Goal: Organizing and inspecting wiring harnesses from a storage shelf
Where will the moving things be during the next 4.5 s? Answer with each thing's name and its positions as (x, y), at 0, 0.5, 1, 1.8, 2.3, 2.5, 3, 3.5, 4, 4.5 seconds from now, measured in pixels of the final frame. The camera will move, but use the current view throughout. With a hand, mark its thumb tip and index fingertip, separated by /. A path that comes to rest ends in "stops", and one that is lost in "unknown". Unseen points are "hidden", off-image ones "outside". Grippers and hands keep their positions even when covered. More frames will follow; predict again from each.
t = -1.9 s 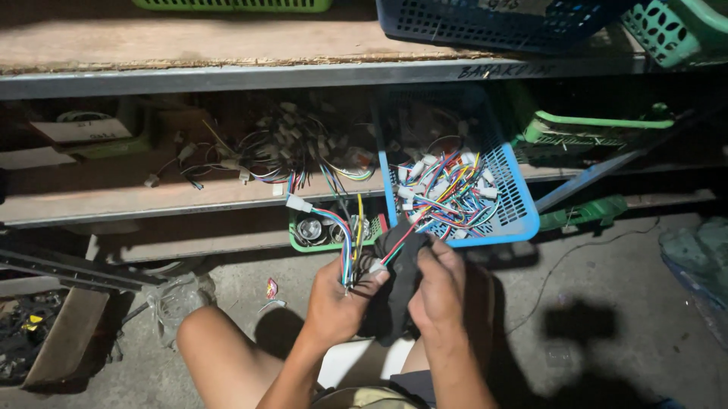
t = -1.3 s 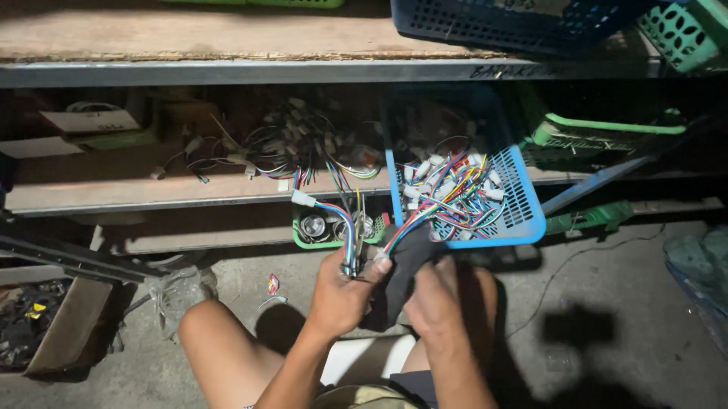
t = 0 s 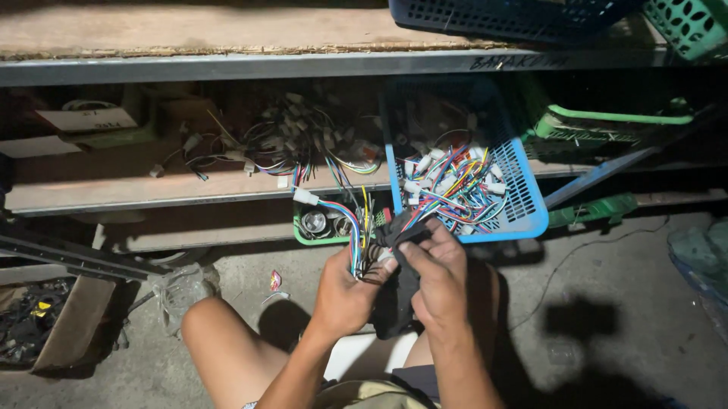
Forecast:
bundle of multicolored wiring harnesses: (359, 239) (366, 241) (395, 172) (331, 208) (348, 217) (336, 213) (351, 223) (365, 228) (343, 234) (340, 239)
dark gray cloth: (397, 278) (424, 265) (461, 268) (364, 300) (375, 293) (383, 289) (382, 292) (381, 302) (378, 286) (375, 288)
left hand: (391, 267)/(389, 262) (393, 269)/(389, 269) (424, 190)/(410, 196) (355, 212)/(361, 230) (383, 246)/(383, 229) (372, 239)/(371, 232) (385, 260)/(369, 264) (357, 270)/(356, 270) (376, 265)/(371, 268) (372, 260)/(370, 263)
right hand: (405, 250)/(410, 224) (461, 233)/(468, 203) (514, 240)/(523, 225) (379, 256)/(377, 239) (392, 248)/(387, 232) (398, 247)/(388, 238) (404, 242)/(401, 227) (384, 256)/(390, 252) (387, 245)/(377, 234) (380, 250)/(378, 248)

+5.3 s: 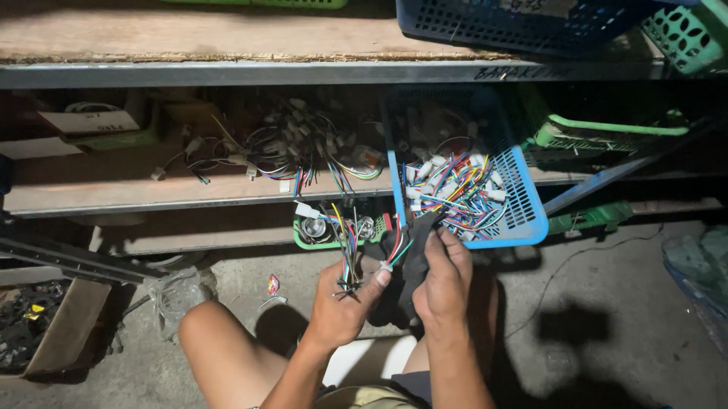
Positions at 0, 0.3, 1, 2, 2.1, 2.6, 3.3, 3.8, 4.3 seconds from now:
bundle of multicolored wiring harnesses: (351, 250) (351, 248) (327, 239) (327, 211) (310, 203) (346, 208) (341, 208) (371, 233) (381, 234)
dark gray cloth: (404, 276) (404, 278) (385, 296) (362, 294) (355, 295) (369, 308) (412, 292) (400, 281) (434, 272)
left hand: (382, 277)/(382, 279) (381, 273)/(380, 276) (355, 255)/(358, 257) (345, 232)/(344, 208) (329, 223)/(325, 202) (370, 232)/(363, 230) (368, 230)/(368, 234) (399, 257)/(394, 252) (397, 266)/(402, 251)
right hand: (430, 237)/(422, 224) (439, 248)/(421, 239) (399, 272)/(397, 252) (374, 315)/(378, 314) (379, 317)/(389, 324) (393, 309)/(394, 300) (397, 273)/(388, 253) (410, 237)/(404, 246) (450, 246)/(443, 239)

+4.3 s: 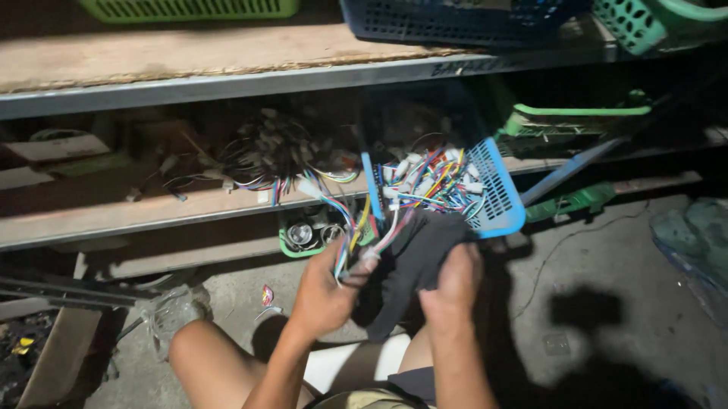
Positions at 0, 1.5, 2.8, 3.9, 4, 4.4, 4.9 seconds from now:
bundle of multicolored wiring harnesses: (351, 234) (334, 221) (328, 240) (316, 251) (306, 248) (351, 181) (306, 197)
dark gray cloth: (411, 267) (388, 277) (382, 277) (394, 272) (408, 265) (430, 265) (359, 288)
left hand: (369, 265)/(374, 249) (342, 234)/(359, 251) (363, 260)/(363, 262) (354, 266)/(355, 267) (346, 259)/(348, 261) (357, 183)/(364, 198) (316, 197)/(332, 202)
right hand: (424, 240)/(416, 234) (410, 228)/(407, 237) (398, 234)/(396, 230) (444, 212)/(440, 224) (495, 209)/(479, 207) (461, 222)/(446, 231) (358, 258)/(359, 232)

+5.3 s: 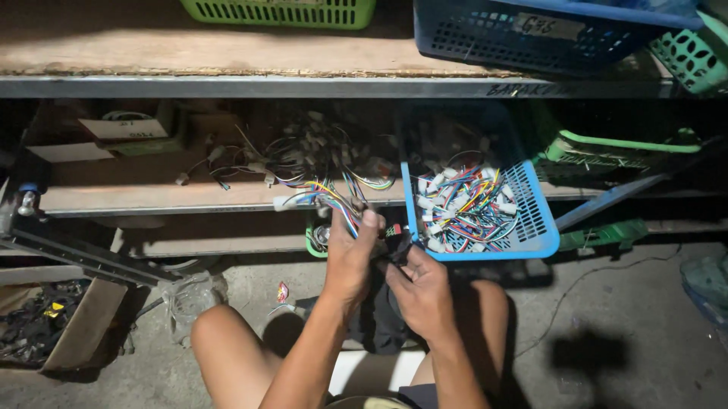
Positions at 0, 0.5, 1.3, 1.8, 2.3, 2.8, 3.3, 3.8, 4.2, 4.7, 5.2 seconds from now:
bundle of multicolored wiring harnesses: (344, 208) (339, 204) (355, 218) (343, 223) (379, 217) (345, 206) (343, 187) (393, 204) (389, 210) (382, 210) (381, 207)
dark gray cloth: (381, 301) (396, 296) (380, 304) (398, 291) (395, 295) (411, 270) (422, 250) (423, 281) (425, 267) (419, 260) (411, 271)
left hand: (371, 217)/(370, 207) (347, 221)/(369, 203) (366, 246)/(373, 233) (364, 239)/(375, 225) (380, 275)/(393, 233) (374, 216)/(380, 218) (372, 190)/(392, 179) (436, 230)/(440, 224) (435, 231)/(443, 224) (424, 227)/(432, 216) (422, 225)/(426, 207)
right hand: (386, 272)/(379, 246) (387, 274)/(379, 256) (406, 261)/(396, 252) (417, 263)/(409, 259) (398, 251)/(392, 246) (436, 218)/(424, 215) (464, 204)/(454, 190) (465, 212)/(457, 217) (460, 201)/(452, 214) (450, 195)/(450, 192) (437, 204)/(437, 206)

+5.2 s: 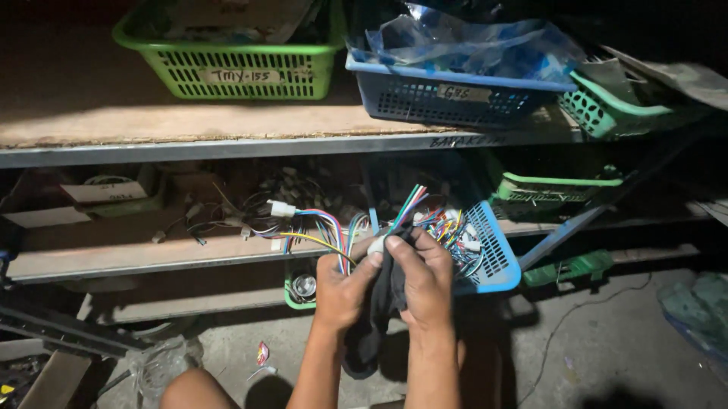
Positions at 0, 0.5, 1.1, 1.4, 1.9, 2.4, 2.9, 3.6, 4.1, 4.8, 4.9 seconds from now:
bundle of multicolored wiring harnesses: (342, 243) (349, 240) (345, 247) (344, 251) (339, 252) (321, 245) (350, 244) (354, 245) (364, 216) (310, 240) (309, 240)
dark gray cloth: (375, 301) (386, 297) (382, 306) (390, 300) (392, 300) (393, 292) (388, 296) (398, 289) (425, 285) (369, 320) (369, 318)
left hand: (381, 257)/(384, 240) (386, 271)/(395, 251) (377, 279)/(387, 265) (375, 285)/(383, 269) (369, 288)/(376, 270) (347, 266)/(356, 267) (372, 261)/(382, 269) (383, 271)/(395, 272) (384, 228)/(385, 253) (317, 234)/(340, 239) (339, 235)/(352, 240)
right hand: (394, 237)/(394, 239) (413, 249)/(407, 244) (424, 248)/(419, 232) (431, 248)/(429, 227) (438, 249)/(433, 237) (441, 248)/(431, 234) (414, 258)/(405, 244) (436, 257)/(430, 236) (491, 253)/(490, 238) (357, 273)/(360, 254) (364, 273)/(363, 251)

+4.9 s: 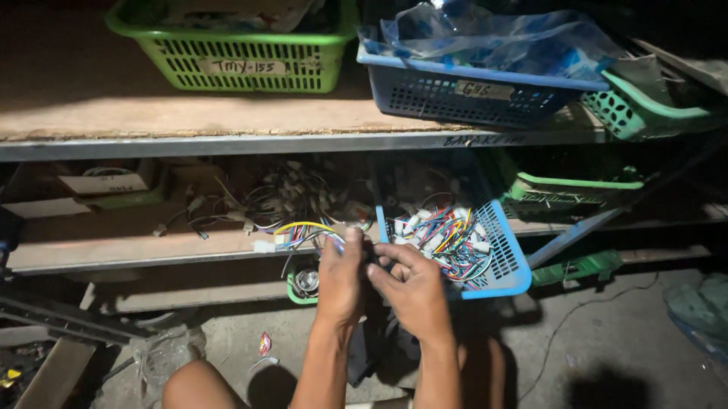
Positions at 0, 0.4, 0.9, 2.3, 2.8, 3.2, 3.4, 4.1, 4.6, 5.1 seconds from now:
bundle of multicolored wiring harnesses: (317, 239) (325, 236) (341, 231) (344, 237) (362, 239) (347, 238) (332, 238) (357, 240) (372, 249) (372, 252)
dark gray cloth: (377, 322) (373, 310) (383, 310) (378, 335) (383, 307) (387, 301) (380, 306) (383, 299) (391, 309) (403, 300)
left hand: (349, 234)/(362, 239) (358, 244)/(362, 227) (354, 247)/(364, 236) (387, 255)/(385, 231) (384, 266)/(389, 273) (373, 268)/(374, 274) (362, 260)/(368, 258) (367, 275)/(361, 292) (375, 291)/(365, 303) (384, 295)/(376, 299)
right hand: (373, 275)/(373, 252) (372, 275)/(366, 253) (408, 254)/(400, 252) (387, 258)/(386, 241) (408, 250)/(396, 243) (417, 248)/(400, 244) (374, 280)/(365, 263) (405, 277)/(391, 271) (390, 282)/(384, 271) (432, 259)/(425, 253)

